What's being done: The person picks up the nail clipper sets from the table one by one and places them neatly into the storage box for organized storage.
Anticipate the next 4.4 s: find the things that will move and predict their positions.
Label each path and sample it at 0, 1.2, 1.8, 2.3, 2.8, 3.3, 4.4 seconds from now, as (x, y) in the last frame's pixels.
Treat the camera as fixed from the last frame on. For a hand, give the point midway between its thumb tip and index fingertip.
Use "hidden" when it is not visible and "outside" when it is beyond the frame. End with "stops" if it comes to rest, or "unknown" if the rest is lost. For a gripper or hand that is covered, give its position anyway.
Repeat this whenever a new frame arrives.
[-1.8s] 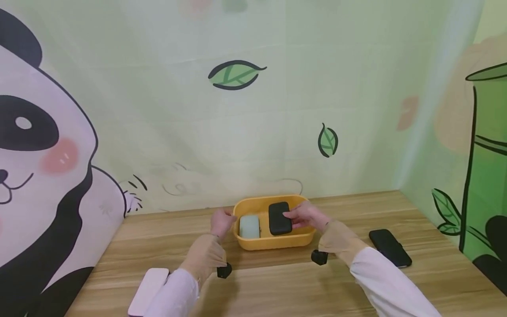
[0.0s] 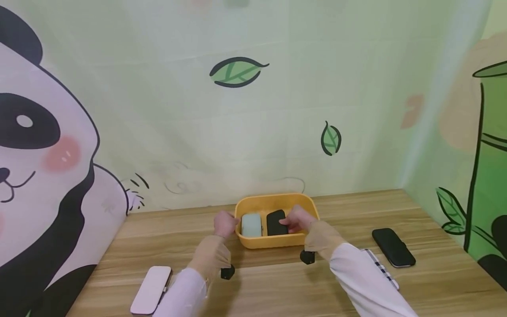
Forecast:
left hand: (237, 216) (236, 215) (237, 215) (238, 215) (237, 214) (229, 209) (290, 218)
right hand: (276, 217) (275, 219) (277, 218) (277, 219) (277, 218) (285, 203) (324, 203)

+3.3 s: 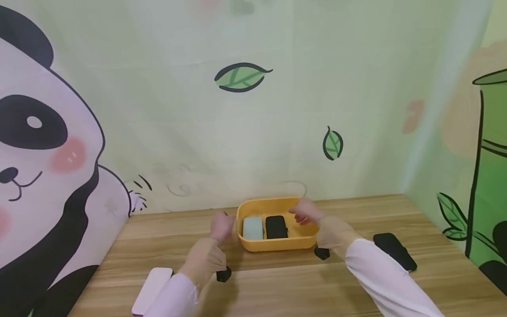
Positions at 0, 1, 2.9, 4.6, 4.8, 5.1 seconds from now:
white plaid nail clipper case: (379, 275) (379, 275) (374, 276) (362, 281) (358, 281) (353, 280)
left hand: (231, 212) (292, 221) (339, 274) (348, 273) (345, 272) (339, 270)
right hand: (287, 207) (325, 207) (364, 259) (354, 263) unknown

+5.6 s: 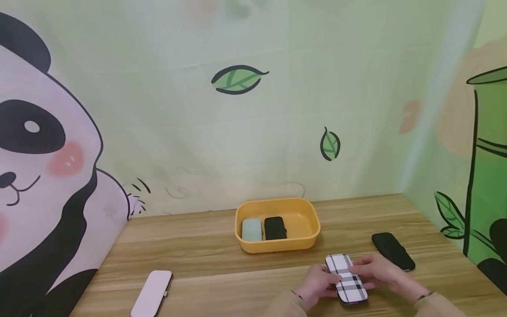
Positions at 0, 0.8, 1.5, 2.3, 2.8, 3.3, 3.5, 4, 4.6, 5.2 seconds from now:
white plaid nail clipper case: (346, 278) (341, 279) (329, 275) (317, 264) (312, 258) (307, 250) (305, 247) (302, 243) (301, 236) (301, 232)
left hand: (331, 267) (325, 268) (314, 264) (304, 253) (299, 247) (295, 239) (292, 237) (290, 233) (289, 228) (288, 224)
right hand: (339, 260) (335, 260) (324, 257) (312, 248) (309, 242) (304, 235) (303, 233) (301, 229) (300, 223) (300, 220)

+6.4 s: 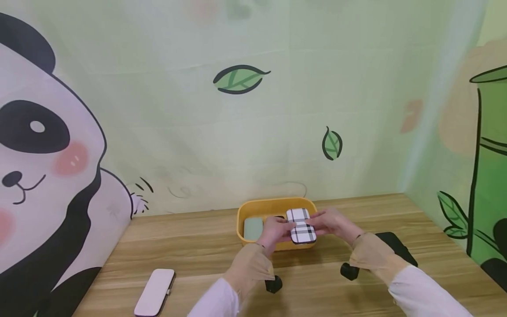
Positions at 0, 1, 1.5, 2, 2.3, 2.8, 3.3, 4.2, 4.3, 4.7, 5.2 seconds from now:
left hand: (288, 218) (287, 213) (285, 212) (282, 209) (276, 209) (265, 208) (248, 206) (239, 215) stops

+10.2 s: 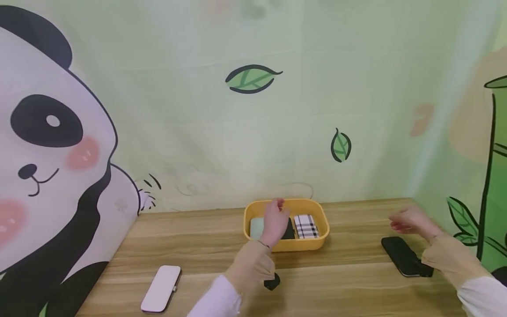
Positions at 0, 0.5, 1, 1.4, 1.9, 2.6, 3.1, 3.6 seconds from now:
long black nail clipper case: (402, 256) (402, 256) (402, 256) (404, 257) (398, 258) (390, 261) (378, 264) (376, 264)
left hand: (281, 202) (331, 235) (344, 249) (345, 250) (348, 250) (351, 249) (354, 251) (350, 248)

